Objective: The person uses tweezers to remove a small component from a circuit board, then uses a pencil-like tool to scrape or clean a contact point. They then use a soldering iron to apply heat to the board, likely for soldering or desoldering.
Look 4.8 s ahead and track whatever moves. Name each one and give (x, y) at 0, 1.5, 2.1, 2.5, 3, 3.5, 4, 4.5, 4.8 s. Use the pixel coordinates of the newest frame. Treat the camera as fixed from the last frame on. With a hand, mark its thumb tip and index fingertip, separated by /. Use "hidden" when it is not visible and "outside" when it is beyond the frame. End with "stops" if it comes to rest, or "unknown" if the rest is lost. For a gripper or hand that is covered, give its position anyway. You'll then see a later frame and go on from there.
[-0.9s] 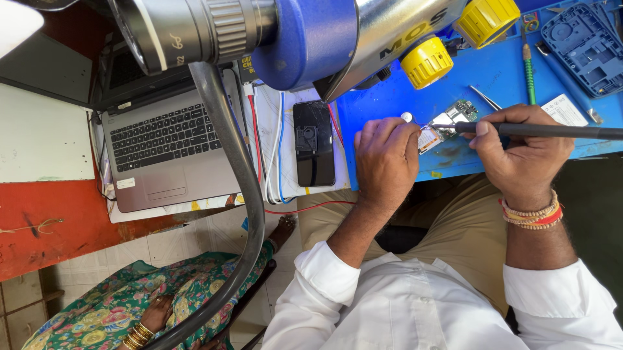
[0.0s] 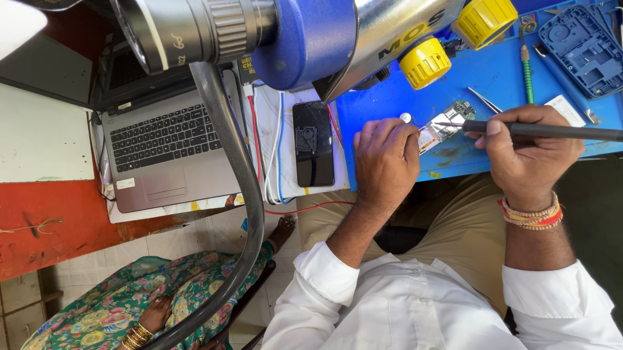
right hand: (496, 115)/(502, 119) (491, 117)/(500, 121) (486, 118)/(493, 124) stops

